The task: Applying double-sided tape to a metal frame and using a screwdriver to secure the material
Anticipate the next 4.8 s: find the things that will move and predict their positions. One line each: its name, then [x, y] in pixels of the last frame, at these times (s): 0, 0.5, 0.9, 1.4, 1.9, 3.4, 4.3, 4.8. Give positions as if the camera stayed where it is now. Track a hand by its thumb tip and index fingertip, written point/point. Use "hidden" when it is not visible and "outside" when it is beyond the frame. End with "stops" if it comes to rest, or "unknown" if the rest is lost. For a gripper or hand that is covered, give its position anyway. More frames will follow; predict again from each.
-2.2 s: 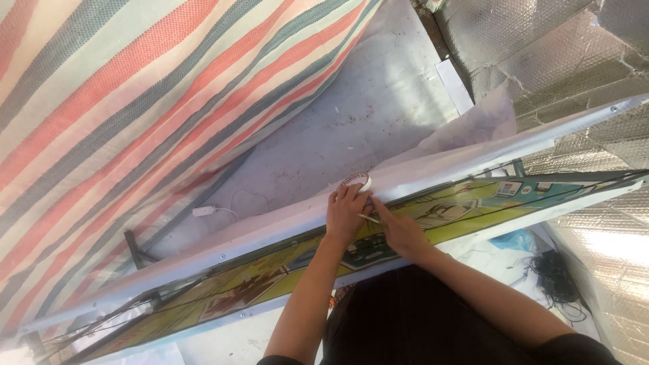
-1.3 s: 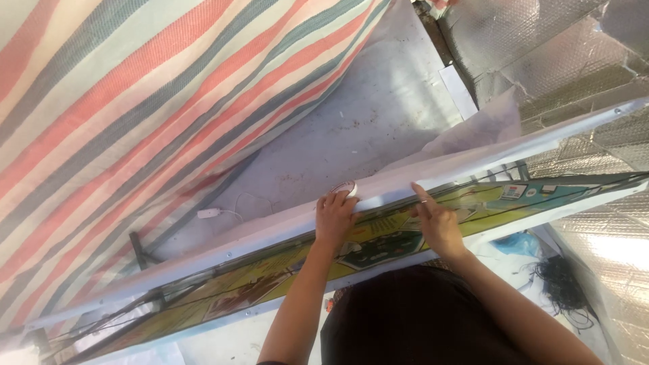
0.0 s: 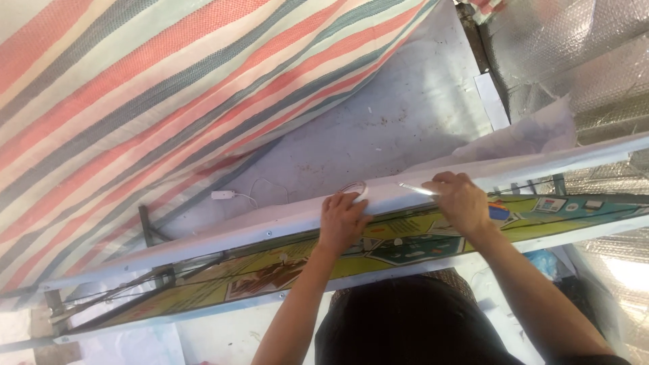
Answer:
roll of white double-sided tape: [352, 191] [383, 183] [400, 181] [400, 178] [398, 183] [462, 161] [518, 151] [460, 160]
screwdriver with blue and orange handle: [446, 197] [448, 198] [447, 192] [447, 198] [450, 198] [595, 160] [617, 161] [609, 160]
left hand: [374, 218]/[366, 201] [395, 204]/[397, 193] [418, 203]/[413, 190] [417, 201]/[415, 191] [414, 204]/[413, 192] [483, 188]/[478, 175] [544, 177]/[538, 163] [463, 183]/[465, 161]
right hand: [435, 192]/[430, 189] [435, 198]/[430, 188] [431, 197]/[433, 189] [434, 194]/[435, 187] [444, 194]/[438, 185] [574, 155]/[573, 150] [591, 162]/[600, 150] [589, 162]/[593, 148]

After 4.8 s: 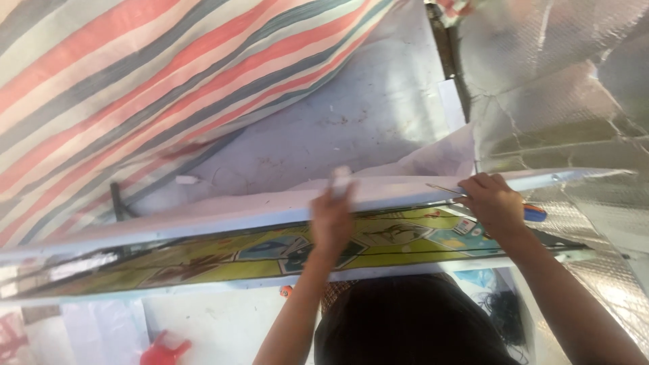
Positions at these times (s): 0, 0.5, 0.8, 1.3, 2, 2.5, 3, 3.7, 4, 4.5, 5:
roll of white double-sided tape: [341, 181] [175, 261] [270, 194] [300, 182] [303, 179] [317, 170] [286, 175] stops
screwdriver with blue and orange handle: [477, 199] [394, 199] [347, 199] [362, 197] [377, 241] [365, 253] [353, 229] [364, 214] [358, 206] [342, 208] [358, 206]
left hand: [341, 203]/[345, 183] [210, 246]/[193, 236] [297, 202]/[297, 198] [327, 207]/[319, 196] [332, 201]/[328, 191] [351, 199]/[344, 182] [316, 204]/[313, 186] [306, 207]/[302, 198] stops
right hand: [461, 198]/[466, 185] [411, 198]/[403, 186] [335, 202]/[334, 195] [347, 204]/[349, 189] [361, 232]/[353, 234] [349, 258]/[348, 244] [335, 229]/[334, 235] [347, 212]/[352, 212] [347, 221]/[353, 219] [338, 224]/[347, 225] [345, 216]/[353, 217]

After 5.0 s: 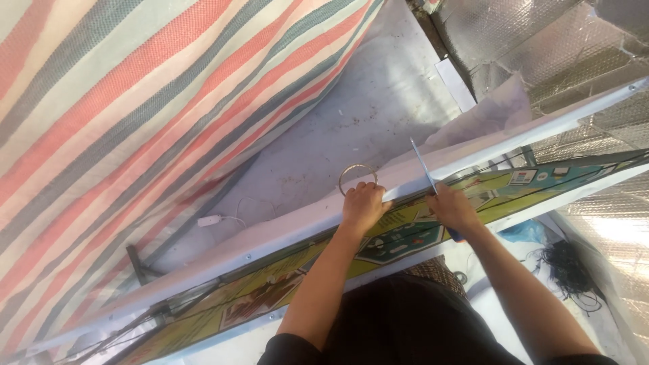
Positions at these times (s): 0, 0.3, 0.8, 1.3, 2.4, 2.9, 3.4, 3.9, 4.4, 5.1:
roll of white double-sided tape: [358, 181] [365, 175] [372, 172] [370, 175] [260, 247] [267, 256] [229, 275] [256, 232] [252, 238] [181, 297]
screwdriver with blue and orange handle: [434, 189] [476, 195] [503, 196] [487, 189] [335, 212] [333, 215] [329, 213] [334, 212] [328, 212] [295, 238]
left hand: [390, 202]/[380, 198] [408, 187]/[391, 181] [416, 184]/[399, 177] [391, 198]/[389, 180] [290, 247]/[285, 238] [290, 260]/[285, 238] [253, 258]/[239, 243] [289, 241]/[281, 236] [284, 239]/[273, 232] [208, 290]/[200, 281]
right hand: [424, 202]/[430, 202] [455, 197]/[452, 204] [481, 201]/[477, 205] [467, 197]/[460, 193] [329, 221]/[325, 212] [328, 219]/[319, 208] [323, 222]/[326, 213] [327, 225]/[329, 214] [321, 218]/[324, 210] [290, 246]/[288, 233]

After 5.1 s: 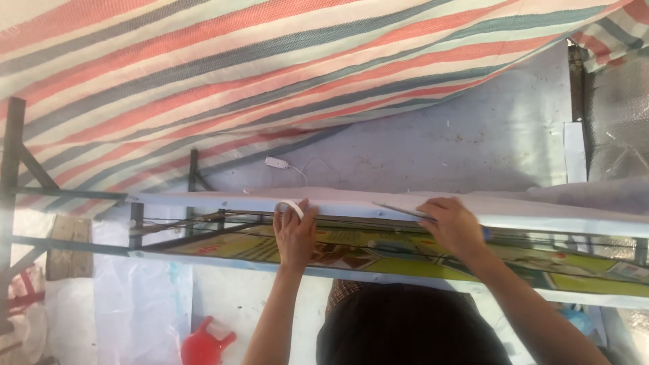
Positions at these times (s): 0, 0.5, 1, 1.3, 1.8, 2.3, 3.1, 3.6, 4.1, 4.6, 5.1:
roll of white double-sided tape: [289, 213] [292, 205] [326, 195] [317, 213] [314, 232] [322, 225] [327, 222] [331, 218] [327, 218] [326, 225] [328, 227]
screwdriver with blue and orange handle: [430, 218] [384, 225] [392, 272] [383, 273] [383, 265] [377, 259] [373, 252] [360, 226] [358, 220] stops
left hand: [313, 220]/[314, 208] [315, 216]/[318, 216] [345, 221]/[352, 208] [338, 223]/[347, 216] [338, 229]/[349, 215] [339, 236]/[352, 218] [338, 241]/[355, 222] stops
right hand: [421, 222]/[422, 209] [372, 226]/[375, 217] [362, 307]/[388, 267] [380, 310]/[391, 272] [392, 303]/[395, 285] [384, 289]/[396, 275] [382, 273]/[390, 261] [367, 237]/[376, 221] [364, 231]/[375, 209] [369, 228]/[369, 206] [370, 229]/[372, 200]

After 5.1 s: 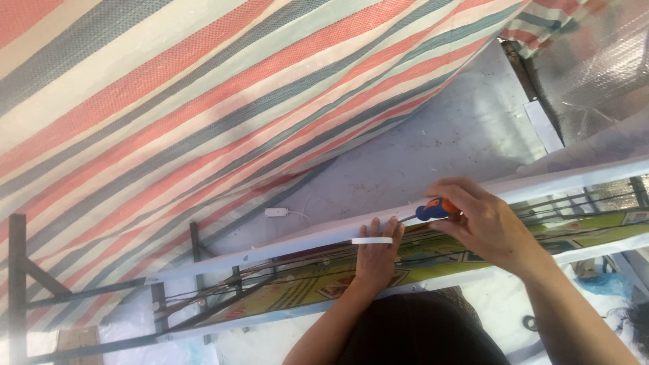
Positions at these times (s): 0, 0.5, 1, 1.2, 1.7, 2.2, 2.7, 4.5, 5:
roll of white double-sided tape: [372, 240] [373, 240] [375, 242] [375, 242] [375, 242] [375, 241] [374, 242] [270, 268] [226, 362]
screwdriver with blue and orange handle: [424, 213] [423, 214] [425, 212] [423, 213] [421, 214] [423, 215] [422, 214] [571, 185] [527, 178]
left hand: [391, 250]/[398, 224] [392, 251]/[397, 225] [394, 256]/[397, 241] [395, 255]/[394, 244] [395, 256]/[394, 244] [394, 254]/[392, 243] [393, 256]/[392, 245] [303, 254]/[300, 244] [240, 325]/[236, 315]
right hand: [437, 221]/[430, 194] [438, 225]/[429, 200] [442, 222]/[436, 197] [441, 224]/[434, 199] [440, 223]/[434, 197] [443, 222]/[434, 198] [440, 224]/[430, 201] [549, 236]/[550, 201] [490, 195]/[481, 181]

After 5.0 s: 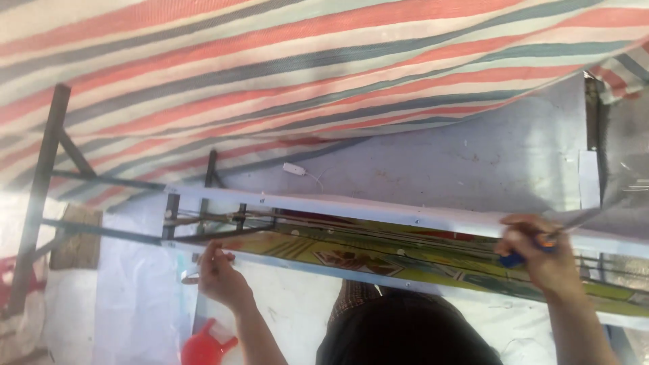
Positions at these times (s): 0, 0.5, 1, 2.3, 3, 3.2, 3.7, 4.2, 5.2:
roll of white double-sided tape: [195, 276] [224, 237] [245, 189] [250, 191] [252, 197] [252, 200] [249, 201] [255, 192] [239, 189]
screwdriver with blue and orange handle: [556, 235] [419, 230] [332, 216] [305, 216] [304, 214] [302, 212] [302, 217] [302, 218] [284, 213]
left hand: [220, 250]/[220, 240] [258, 229]/[260, 224] [267, 214]/[265, 207] [266, 211]/[265, 212] [268, 214]/[266, 215] [269, 216]/[268, 216] [264, 218]/[265, 220] [274, 220]/[273, 210] [257, 217]/[258, 205]
right hand: [509, 236]/[506, 219] [419, 242]/[419, 226] [343, 232]/[344, 221] [315, 230]/[318, 221] [315, 226]/[318, 219] [312, 226]/[316, 218] [310, 225]/[315, 217] [313, 227]/[315, 218] [297, 223]/[300, 212]

